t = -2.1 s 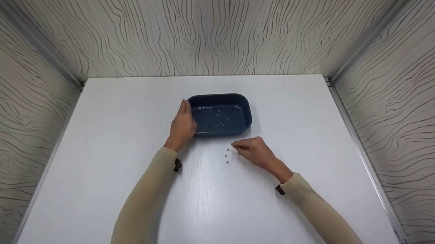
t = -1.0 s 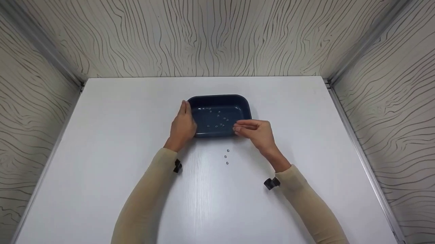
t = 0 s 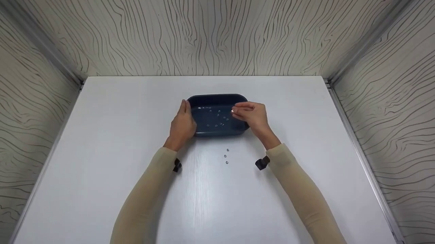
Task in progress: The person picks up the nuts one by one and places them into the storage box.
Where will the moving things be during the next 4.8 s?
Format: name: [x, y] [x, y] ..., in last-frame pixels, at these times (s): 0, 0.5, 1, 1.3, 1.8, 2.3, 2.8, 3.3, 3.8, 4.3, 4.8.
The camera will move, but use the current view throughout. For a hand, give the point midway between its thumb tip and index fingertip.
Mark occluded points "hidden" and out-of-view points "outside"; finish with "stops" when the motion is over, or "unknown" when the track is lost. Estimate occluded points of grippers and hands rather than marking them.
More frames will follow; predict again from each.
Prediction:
small metal nut: [232, 111] [234, 108] [230, 120] stops
right hand: [240, 114] [241, 111] [241, 110] [240, 112] [235, 130] [231, 152] [234, 157] stops

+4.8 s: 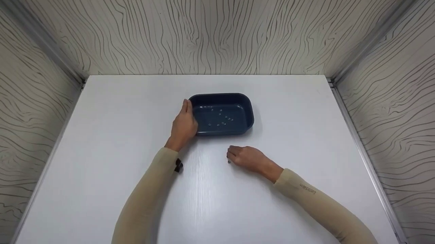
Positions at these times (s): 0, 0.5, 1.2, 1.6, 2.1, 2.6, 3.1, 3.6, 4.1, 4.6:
small metal nut: hidden [231, 144] [234, 130] [235, 119] [238, 106] [237, 103] [239, 103] [228, 120] stops
right hand: [238, 159] [240, 154] [240, 138] [242, 124] [246, 109] [244, 106] [245, 107] [245, 109] [238, 128] [234, 151]

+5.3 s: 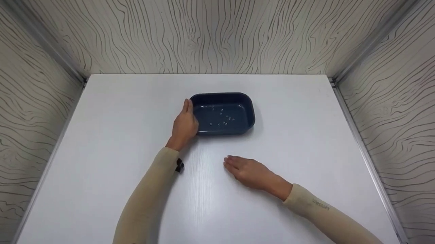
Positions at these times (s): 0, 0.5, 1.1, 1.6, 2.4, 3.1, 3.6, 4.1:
small metal nut: hidden hidden [229, 163] [229, 163] [230, 158] [234, 142] [236, 134] [239, 126]
right hand: [235, 172] [238, 173] [240, 174] [239, 173] [240, 166] [241, 150] [242, 139] [245, 130]

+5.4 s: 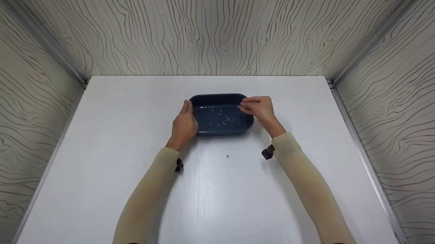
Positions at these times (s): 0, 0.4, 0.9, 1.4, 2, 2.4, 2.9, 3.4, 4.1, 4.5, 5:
small metal nut: [241, 106] [243, 102] [242, 104] [228, 116] stops
right hand: [249, 109] [249, 106] [247, 108] [241, 115] [233, 144] [230, 157] [230, 165] [233, 167] [238, 170] stops

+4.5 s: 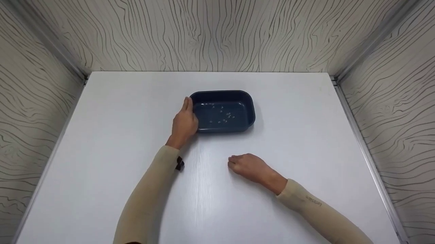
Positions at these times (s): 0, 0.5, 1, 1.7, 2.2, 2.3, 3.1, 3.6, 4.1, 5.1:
small metal nut: hidden hidden hidden hidden hidden hidden [227, 149] [228, 142] [234, 133] [236, 109]
right hand: [240, 169] [239, 168] [238, 168] [239, 167] [240, 166] [241, 166] [236, 156] [236, 148] [239, 138] [243, 113]

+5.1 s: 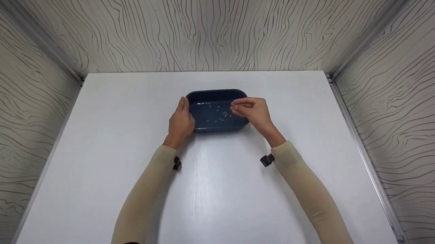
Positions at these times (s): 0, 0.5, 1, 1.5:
right hand: [239, 111] [240, 108] [242, 107] [242, 103]

